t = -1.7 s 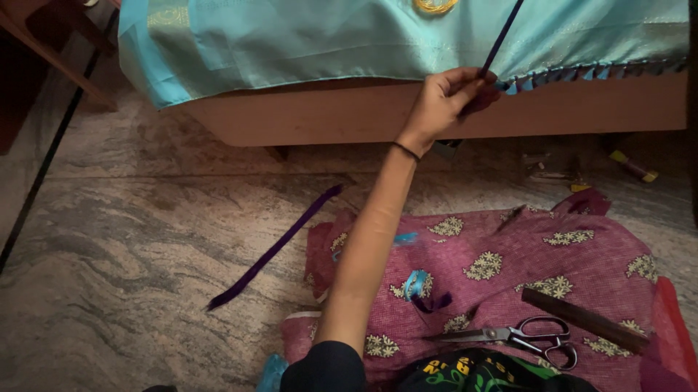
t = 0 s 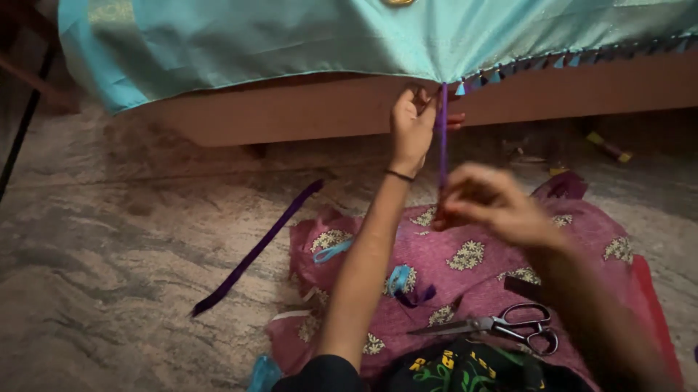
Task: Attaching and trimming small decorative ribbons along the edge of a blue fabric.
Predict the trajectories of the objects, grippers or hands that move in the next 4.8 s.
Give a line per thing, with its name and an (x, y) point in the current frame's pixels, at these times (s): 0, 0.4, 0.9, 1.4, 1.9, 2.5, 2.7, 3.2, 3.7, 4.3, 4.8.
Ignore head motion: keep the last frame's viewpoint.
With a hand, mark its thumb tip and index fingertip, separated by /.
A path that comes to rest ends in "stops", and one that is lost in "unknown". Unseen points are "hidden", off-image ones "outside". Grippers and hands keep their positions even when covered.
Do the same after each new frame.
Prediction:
purple ribbon strand: (444, 136) (437, 110) (430, 125) (446, 139) (457, 150) (424, 159) (435, 105) (426, 162) (427, 128) (441, 115) (429, 147)
left hand: (438, 93)/(429, 97) (434, 100)/(425, 105) (429, 92)/(427, 91) (425, 88)/(438, 107) (439, 95)/(442, 92) (429, 98)/(436, 98) (432, 99)/(439, 100) (431, 101)/(435, 101) (440, 88)/(445, 99) (447, 91)/(446, 96) (437, 96)/(438, 93)
right hand: (455, 198)/(451, 192) (454, 105)/(442, 114) (438, 94)/(432, 101) (462, 165)/(437, 155) (470, 216)/(449, 205) (438, 200)/(423, 197) (437, 166)/(427, 139) (441, 87)/(439, 94) (439, 104)/(430, 103) (465, 195)/(461, 187) (447, 273)/(448, 268)

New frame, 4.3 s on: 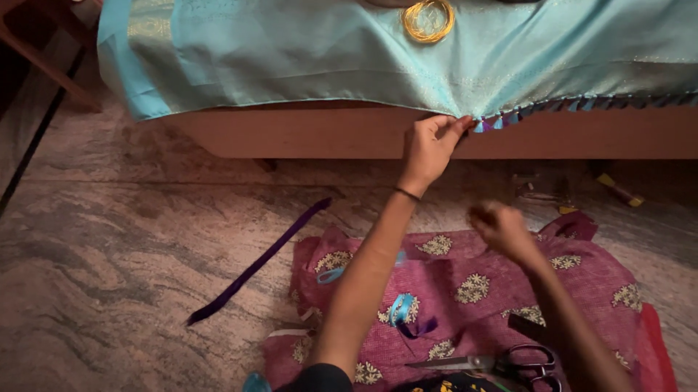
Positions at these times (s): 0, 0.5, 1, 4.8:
purple ribbon strand: (458, 142) (444, 171) (441, 161) (425, 171)
left hand: (467, 120)/(465, 124) (457, 124)/(457, 120) (450, 124)/(449, 121) (430, 134)/(428, 133)
right hand: (472, 221)/(468, 212) (446, 296)/(448, 291) (445, 296)/(444, 288) unknown

